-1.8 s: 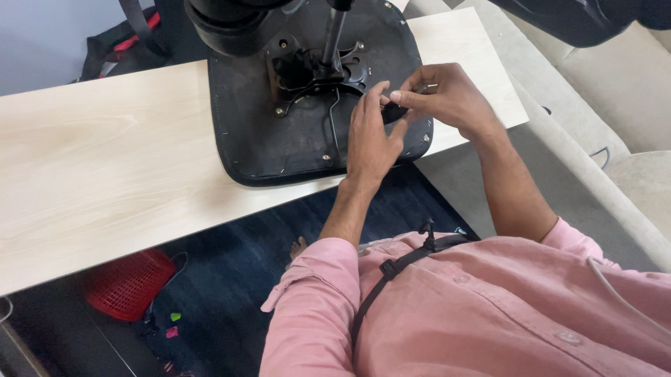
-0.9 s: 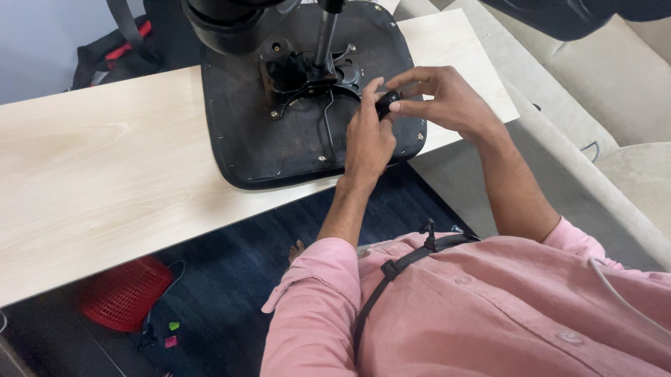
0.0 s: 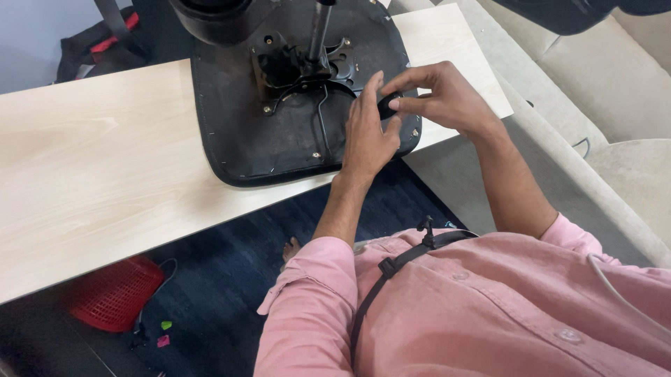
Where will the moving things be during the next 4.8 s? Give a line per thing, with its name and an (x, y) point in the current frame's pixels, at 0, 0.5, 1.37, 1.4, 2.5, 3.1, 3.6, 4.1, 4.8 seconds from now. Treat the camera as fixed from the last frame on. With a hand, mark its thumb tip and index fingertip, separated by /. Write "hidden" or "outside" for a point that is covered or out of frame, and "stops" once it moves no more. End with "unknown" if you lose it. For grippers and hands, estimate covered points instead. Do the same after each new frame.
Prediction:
left hand: (401, 115)/(378, 70) (402, 117)/(377, 73) (396, 117)/(377, 73) (394, 116)/(379, 74) (402, 119)/(379, 80) (387, 111)/(375, 73) (395, 115)/(368, 69) (401, 117)/(372, 72) (393, 115)/(371, 71)
right hand: (388, 107)/(382, 91) (394, 101)/(400, 88) (387, 105)/(386, 88) (386, 107)/(382, 85) (389, 104)/(392, 96) (386, 106)/(376, 87) (384, 106)/(375, 93) (387, 100)/(389, 89) (385, 111)/(380, 93)

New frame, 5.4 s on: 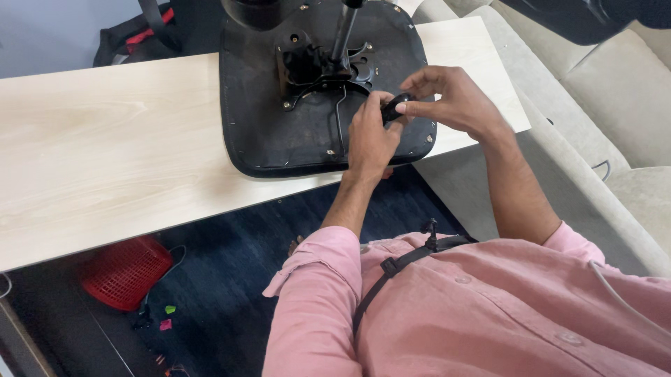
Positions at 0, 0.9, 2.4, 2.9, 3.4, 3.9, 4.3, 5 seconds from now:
left hand: (406, 120)/(389, 101) (409, 121)/(398, 99) (406, 121)/(389, 82) (410, 123)/(389, 79) (416, 122)/(394, 82) (407, 123)/(388, 86) (404, 121)/(387, 78) (413, 122)/(387, 78)
right hand: (400, 110)/(407, 89) (404, 117)/(399, 96) (398, 111)/(398, 94) (397, 112)/(389, 96) (404, 102)/(401, 95) (399, 108)/(405, 98) (398, 109)/(396, 95) (399, 105)/(399, 95)

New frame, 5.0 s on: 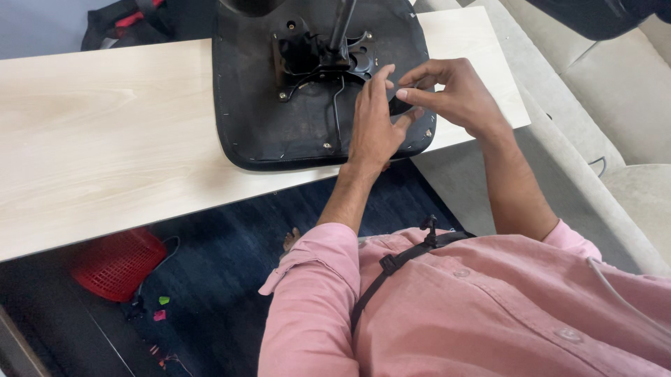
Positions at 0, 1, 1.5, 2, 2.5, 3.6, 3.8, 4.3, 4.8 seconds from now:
left hand: (416, 113)/(391, 67) (411, 110)/(392, 70) (412, 120)/(398, 75) (406, 121)/(398, 81) (404, 122)/(400, 79) (402, 119)/(397, 80) (405, 120)/(397, 75) (403, 124)/(393, 78) (401, 117)/(395, 77)
right hand: (403, 96)/(403, 85) (406, 104)/(400, 87) (406, 102)/(407, 89) (405, 113)/(407, 92) (401, 109)/(399, 90) (399, 111)/(400, 92) (401, 108)/(399, 91) (399, 111)/(401, 94) (397, 112)/(394, 90)

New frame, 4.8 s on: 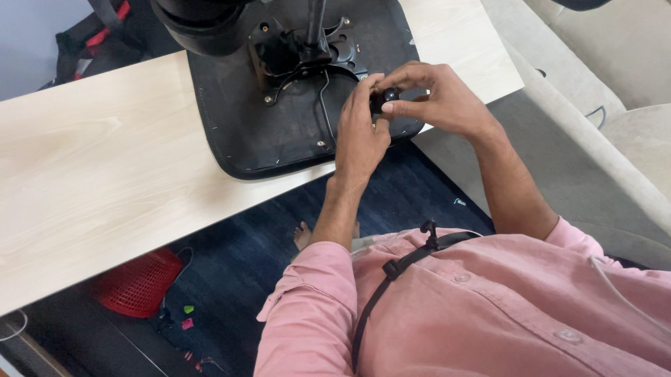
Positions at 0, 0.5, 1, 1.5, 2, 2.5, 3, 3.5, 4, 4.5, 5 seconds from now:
left hand: (390, 113)/(379, 72) (389, 111)/(374, 69) (395, 109)/(369, 65) (398, 108)/(374, 68) (393, 109)/(373, 63) (392, 107)/(371, 62) (394, 111)/(373, 68) (389, 109)/(371, 68) (387, 109)/(371, 69) (395, 106)/(363, 66) (385, 106)/(376, 64)
right hand: (385, 110)/(380, 87) (383, 104)/(374, 83) (388, 96)/(385, 79) (387, 91)/(385, 82) (384, 101)/(374, 81) (386, 101)/(379, 81) (387, 91)/(386, 81) (382, 97)/(377, 78) (379, 106)/(370, 87) (383, 96)/(383, 80) (386, 99)/(381, 85)

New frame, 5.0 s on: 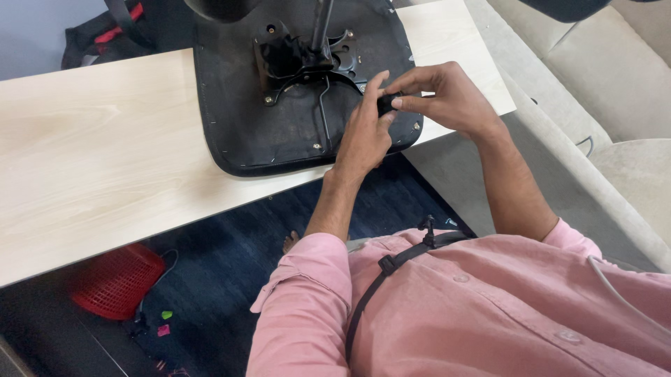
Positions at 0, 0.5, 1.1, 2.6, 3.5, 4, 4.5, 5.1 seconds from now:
black-handled screwdriver: (386, 104) (386, 100) (384, 106) (372, 108) (357, 110) (372, 105) (409, 106) (417, 107)
left hand: (393, 114)/(387, 73) (392, 109)/(387, 69) (390, 115)/(379, 79) (373, 121)/(370, 111) (340, 144)/(329, 138) (356, 155)/(336, 139) (387, 137)/(383, 117) (386, 140)/(382, 140)
right hand: (395, 105)/(391, 92) (395, 108)/(392, 88) (389, 109)/(381, 95) (369, 118)/(363, 99) (359, 117)/(353, 98) (370, 111)/(366, 91) (410, 110)/(406, 91) (417, 113)/(415, 93)

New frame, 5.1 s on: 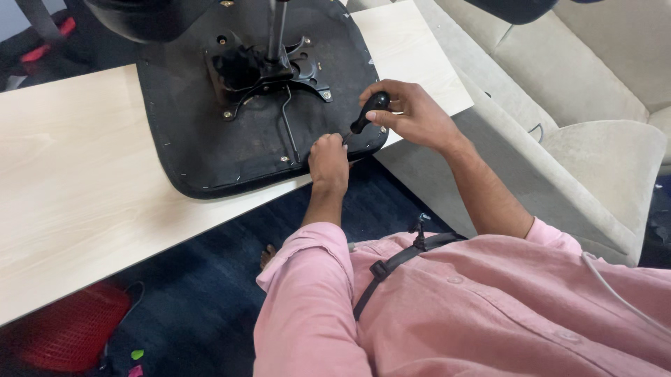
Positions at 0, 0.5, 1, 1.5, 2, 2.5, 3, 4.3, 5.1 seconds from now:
black-handled screwdriver: (367, 113) (363, 108) (362, 105) (365, 104) (368, 101) (355, 100) (365, 108) (363, 114) (366, 115)
left hand: (344, 146)/(340, 146) (340, 150)/(337, 141) (328, 140)/(324, 136) (329, 139)/(329, 136) (331, 142)/(331, 138) (333, 138)/(332, 140) (369, 122)/(358, 115) (385, 126)/(354, 75) (387, 123)/(353, 79)
right hand: (367, 119)/(364, 99) (363, 117)/(359, 97) (365, 113)/(360, 94) (367, 110)/(364, 91) (370, 106)/(367, 90) (354, 103)/(352, 71) (362, 100)/(379, 85) (371, 109)/(373, 98) (371, 109)/(378, 100)

